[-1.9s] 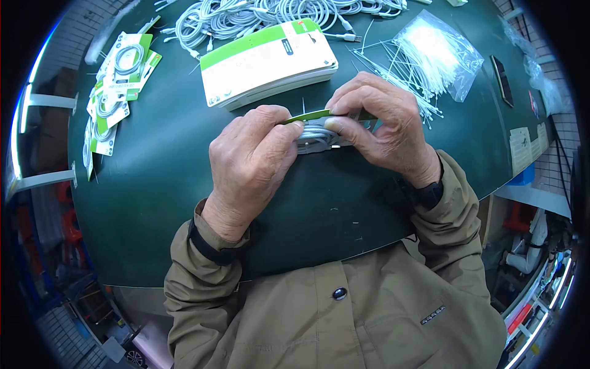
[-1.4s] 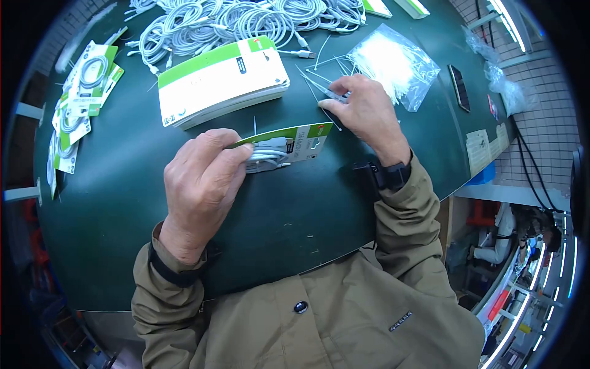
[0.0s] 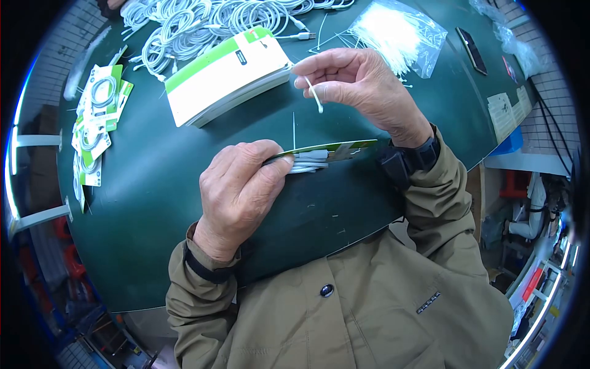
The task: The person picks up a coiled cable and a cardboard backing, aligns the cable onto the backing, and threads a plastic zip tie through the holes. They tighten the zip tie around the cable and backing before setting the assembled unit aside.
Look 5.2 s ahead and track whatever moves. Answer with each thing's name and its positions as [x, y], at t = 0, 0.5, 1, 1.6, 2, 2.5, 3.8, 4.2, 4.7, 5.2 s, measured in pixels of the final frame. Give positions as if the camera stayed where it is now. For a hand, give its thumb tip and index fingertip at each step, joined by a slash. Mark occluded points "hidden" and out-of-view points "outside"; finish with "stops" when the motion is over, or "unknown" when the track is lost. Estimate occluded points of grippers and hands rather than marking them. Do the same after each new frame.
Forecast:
green and white backing card with coiled cable: [313, 158] [313, 158] [313, 161] [313, 160] [313, 159] [313, 160] [312, 164] [300, 174] [292, 177] [285, 175]
white plastic zip tie: [310, 85] [300, 95] [290, 111] [287, 118] [290, 113] [290, 114] hidden [269, 133] [266, 139] [263, 136]
left hand: [278, 166]/[283, 162] [278, 166]/[281, 163] [280, 172]/[281, 164] [279, 172]/[282, 163] [279, 170]/[281, 164] [277, 166]/[279, 165] [278, 167]/[281, 169] [272, 175]/[275, 164] [274, 167]/[272, 159] [265, 166]/[267, 155]
right hand: [310, 83]/[296, 75] [295, 84]/[289, 85] [285, 106]/[283, 106] [280, 120]/[281, 121] [283, 110]/[285, 112] [281, 112]/[282, 113] [286, 147]/[278, 146] [300, 98]/[286, 94] [276, 156]/[273, 142] [284, 150]/[262, 136]

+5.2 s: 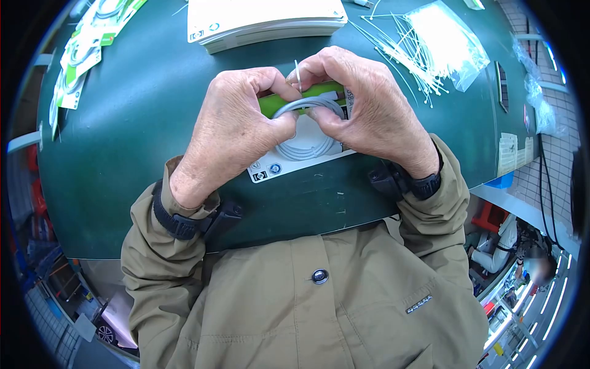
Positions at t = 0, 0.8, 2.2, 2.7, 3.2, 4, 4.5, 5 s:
green and white backing card with coiled cable: [309, 132] [312, 143] [298, 135] [291, 126] [288, 125] [285, 125] [290, 130] [287, 130]
white plastic zip tie: [299, 79] [302, 79] [310, 134] [296, 105] [290, 103] [286, 102] stops
left hand: [285, 115]/[291, 104] [289, 125]/[293, 115] [295, 116]/[292, 105] [267, 111]/[282, 98] [262, 110]/[280, 94] [264, 109]/[277, 95] [278, 111]/[285, 97] [273, 110]/[283, 96]
right hand: [316, 103]/[300, 78] [304, 80]/[308, 74] [314, 133]/[297, 124] [309, 120]/[302, 113] [301, 127]/[304, 125] [299, 122]/[296, 116] [303, 117]/[279, 104] [302, 129]/[290, 117]

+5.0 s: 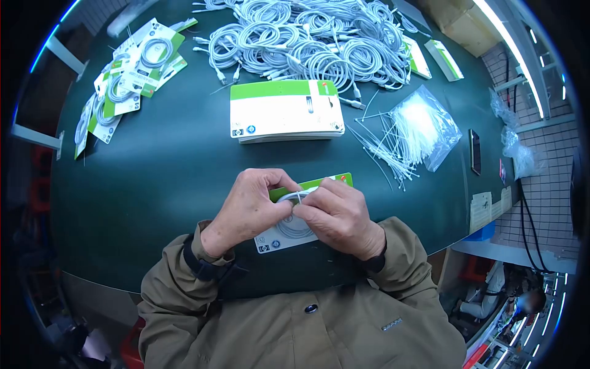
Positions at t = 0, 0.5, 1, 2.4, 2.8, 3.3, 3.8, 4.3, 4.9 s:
green and white backing card with coiled cable: [297, 216] [309, 212] [318, 216] [327, 233] [318, 194] [308, 170] [318, 167] [323, 169] [322, 172]
white plastic zip tie: [299, 198] [295, 197] [293, 203] [311, 201] hidden hidden hidden hidden hidden
left hand: [289, 202]/[296, 191] [286, 202]/[297, 191] [285, 207]/[299, 195] [304, 230]/[315, 222] [293, 195]/[301, 179] [289, 168]/[289, 153] [305, 167]/[316, 141] [317, 167]/[325, 153] [318, 166]/[324, 153]
right hand: [308, 217]/[302, 210] [340, 178]/[349, 167] [316, 206]/[306, 188] [325, 193]/[328, 193] [338, 162]/[337, 158] [318, 187]/[313, 159] [325, 180]/[326, 152] [324, 182]/[336, 144] [324, 172]/[333, 157]

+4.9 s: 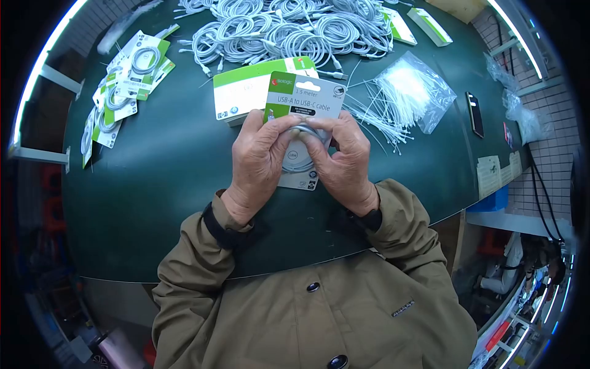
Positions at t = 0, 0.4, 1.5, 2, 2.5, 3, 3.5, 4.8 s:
green and white backing card with coiled cable: [300, 137] [299, 138] [312, 144] [297, 133] [283, 134] [282, 139] [282, 141] [296, 142]
left hand: [294, 131]/[298, 117] [296, 131]/[298, 120] [305, 146]/[293, 127] [277, 152]/[271, 126] [274, 126]/[247, 77] [280, 128]/[265, 109] [275, 130]/[265, 115] [292, 140]/[276, 126]
right hand: [303, 137]/[308, 121] [302, 135]/[311, 130] [334, 123]/[340, 123] [343, 100]/[364, 69] [301, 142]/[302, 99] [299, 146]/[301, 109] [298, 139]/[305, 102] [302, 136]/[315, 126]

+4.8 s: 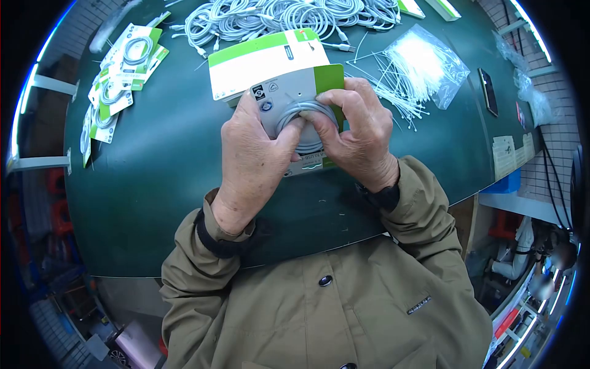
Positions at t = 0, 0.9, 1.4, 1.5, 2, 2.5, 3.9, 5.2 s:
green and white backing card with coiled cable: [302, 118] [286, 102] [275, 106] [273, 107] [259, 112] [280, 126] [297, 138] [293, 146]
white plastic zip tie: hidden hidden [369, 92] [368, 93] hidden hidden [342, 85] [318, 91]
left hand: [298, 116]/[279, 101] [278, 105]/[270, 89] [265, 120]/[256, 91] [265, 122]/[256, 94] [272, 127]/[265, 103] [278, 136]/[279, 128] [294, 149]/[291, 131] [292, 162]/[280, 144]
right hand: [309, 111]/[322, 98] [318, 104]/[336, 82] [373, 100]/[377, 98] [374, 102]/[377, 100] [373, 86]/[379, 86] [355, 78]/[358, 83] [343, 92]/[334, 87] [324, 113]/[322, 101]

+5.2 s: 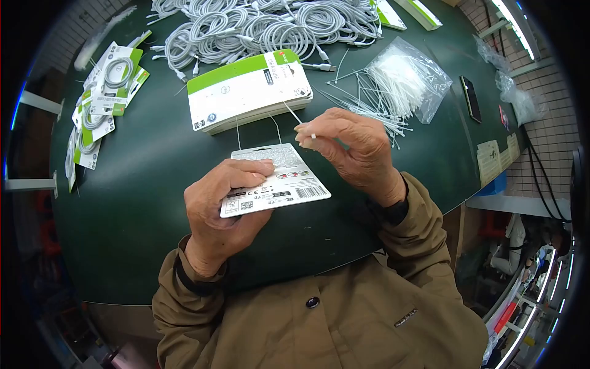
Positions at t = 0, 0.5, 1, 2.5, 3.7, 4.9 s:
green and white backing card with coiled cable: [275, 180] [265, 195] [254, 194] [244, 178] stops
white plastic zip tie: [277, 130] [273, 149] [260, 152] [254, 134] [264, 141] [262, 140]
white plastic zip tie: [299, 121] [318, 176] [308, 196] [286, 200] [292, 218] [277, 214]
left hand: [275, 196]/[261, 180] [275, 209]/[257, 207] [273, 210]/[249, 205] [258, 201]/[240, 200] [264, 206]/[243, 212] [270, 201]/[251, 209]
right hand: [305, 143]/[302, 131] [339, 168]/[333, 160] [314, 195]/[312, 182] [273, 207]/[278, 197] [273, 219]/[277, 212] [272, 210]/[271, 207]

